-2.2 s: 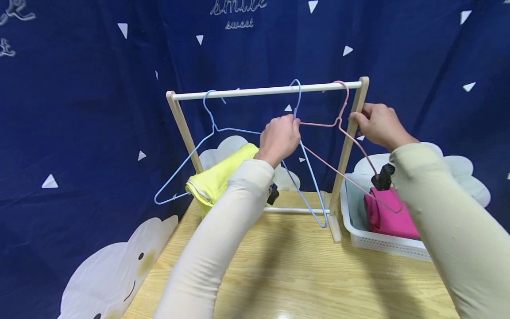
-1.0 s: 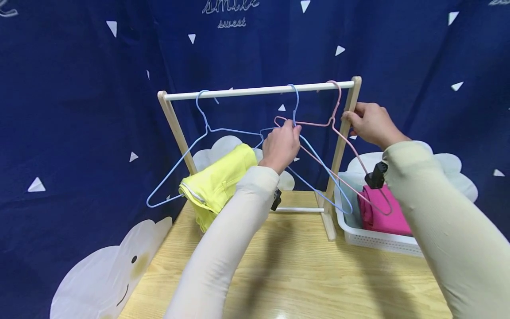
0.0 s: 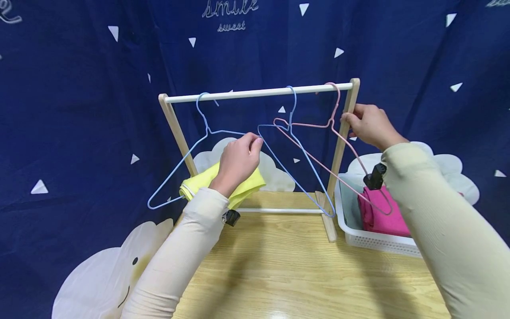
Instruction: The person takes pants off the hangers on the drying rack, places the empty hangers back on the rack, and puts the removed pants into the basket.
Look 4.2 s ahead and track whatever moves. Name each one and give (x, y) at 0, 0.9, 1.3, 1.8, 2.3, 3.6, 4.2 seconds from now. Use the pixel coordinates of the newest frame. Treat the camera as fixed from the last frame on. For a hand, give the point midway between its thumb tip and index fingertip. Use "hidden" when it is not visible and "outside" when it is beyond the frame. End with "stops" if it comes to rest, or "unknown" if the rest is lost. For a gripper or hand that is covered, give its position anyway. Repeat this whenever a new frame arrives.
left hand: (262, 141) (223, 145) (205, 138) (204, 135) (210, 135) (210, 133) (214, 132)

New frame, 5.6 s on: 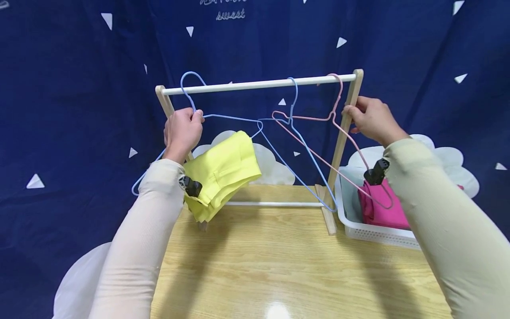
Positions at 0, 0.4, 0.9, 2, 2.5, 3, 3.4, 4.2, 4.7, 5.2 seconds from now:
blue wire hanger: (199, 136) (198, 133) (197, 136) (213, 152) (221, 154) (229, 157) (232, 160) (237, 165) (242, 165) (245, 165)
folded yellow pants: (222, 175) (220, 174) (220, 178) (229, 195) (234, 200) (241, 201) (243, 204) (244, 207) (250, 208) (253, 209)
left hand: (203, 116) (202, 113) (201, 118) (218, 136) (222, 140) (230, 143) (237, 145) (239, 151) (247, 152) (246, 154)
right hand: (347, 105) (346, 106) (347, 105) (346, 109) (349, 106) (362, 107) (367, 108) (360, 129) (327, 173) (305, 204)

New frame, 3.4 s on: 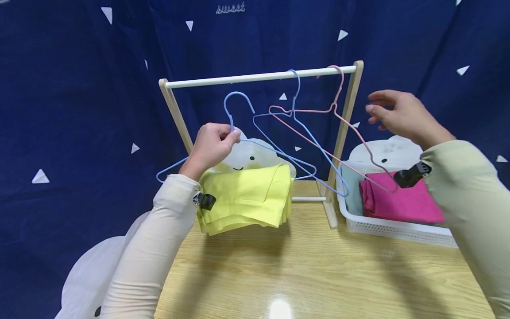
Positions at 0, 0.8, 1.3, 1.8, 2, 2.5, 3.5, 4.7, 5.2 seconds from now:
blue wire hanger: (234, 154) (239, 159) (244, 160) (247, 160) (249, 161) (252, 161) (258, 167) stops
folded yellow pants: (245, 198) (247, 202) (253, 202) (256, 203) (258, 203) (261, 204) (272, 212) (275, 215) (274, 216)
left hand: (238, 140) (241, 146) (249, 147) (248, 148) (250, 149) (255, 148) (263, 153) (265, 154) (268, 155)
right hand: (369, 101) (362, 121) (330, 165) (308, 197) (308, 201) (311, 204) (314, 197) (302, 196) (300, 198)

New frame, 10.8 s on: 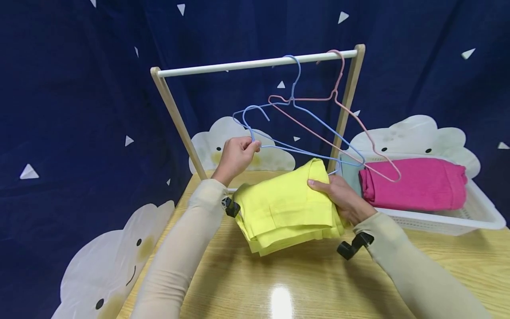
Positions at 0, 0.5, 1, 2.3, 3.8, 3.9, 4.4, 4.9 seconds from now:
blue wire hanger: (258, 160) (259, 158) (259, 161) (261, 170) (252, 173) (251, 173) (249, 174) (242, 175)
folded yellow pants: (288, 208) (287, 209) (282, 210) (285, 216) (288, 213) (290, 213) (292, 214) (296, 218)
left hand: (260, 148) (258, 147) (263, 151) (265, 160) (254, 163) (253, 164) (250, 165) (245, 163)
right hand: (310, 184) (306, 196) (302, 202) (299, 202) (305, 202) (307, 202) (309, 203) (314, 204)

